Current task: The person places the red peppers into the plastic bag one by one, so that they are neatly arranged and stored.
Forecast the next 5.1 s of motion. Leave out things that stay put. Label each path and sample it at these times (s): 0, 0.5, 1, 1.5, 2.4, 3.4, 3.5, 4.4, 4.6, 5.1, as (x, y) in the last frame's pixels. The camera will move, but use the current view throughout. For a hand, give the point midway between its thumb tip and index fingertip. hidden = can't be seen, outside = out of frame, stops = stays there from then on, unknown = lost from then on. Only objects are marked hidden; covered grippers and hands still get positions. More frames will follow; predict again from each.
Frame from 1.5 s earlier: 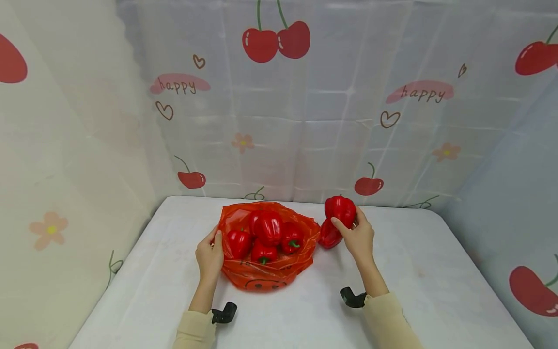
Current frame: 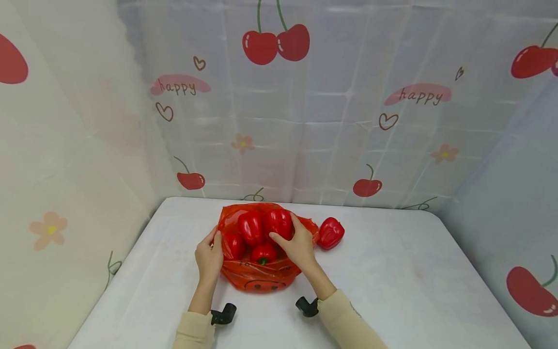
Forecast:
red bell pepper: (330, 233) (330, 233) (330, 233) (330, 233) (330, 233) (330, 233) (330, 233) (331, 232) (335, 229) (329, 216)
right hand: (282, 222) (278, 225) (281, 224) (285, 225) (342, 210) (338, 229) (337, 230) (336, 233) (341, 230) (334, 218)

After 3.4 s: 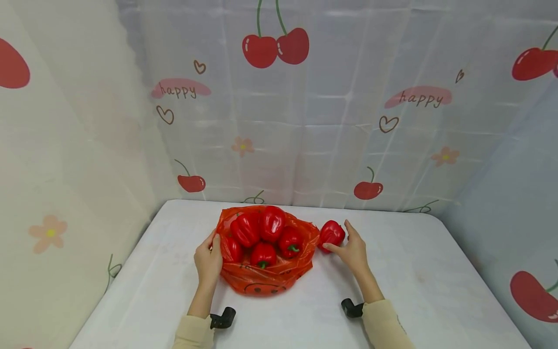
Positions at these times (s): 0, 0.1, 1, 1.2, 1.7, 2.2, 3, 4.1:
red bell pepper: (331, 236) (331, 236) (331, 235) (335, 232) (329, 219) (284, 225) (253, 240) (247, 248)
right hand: (338, 232) (337, 233) (337, 236) (341, 233) (335, 220) (291, 226) (258, 239) (254, 247)

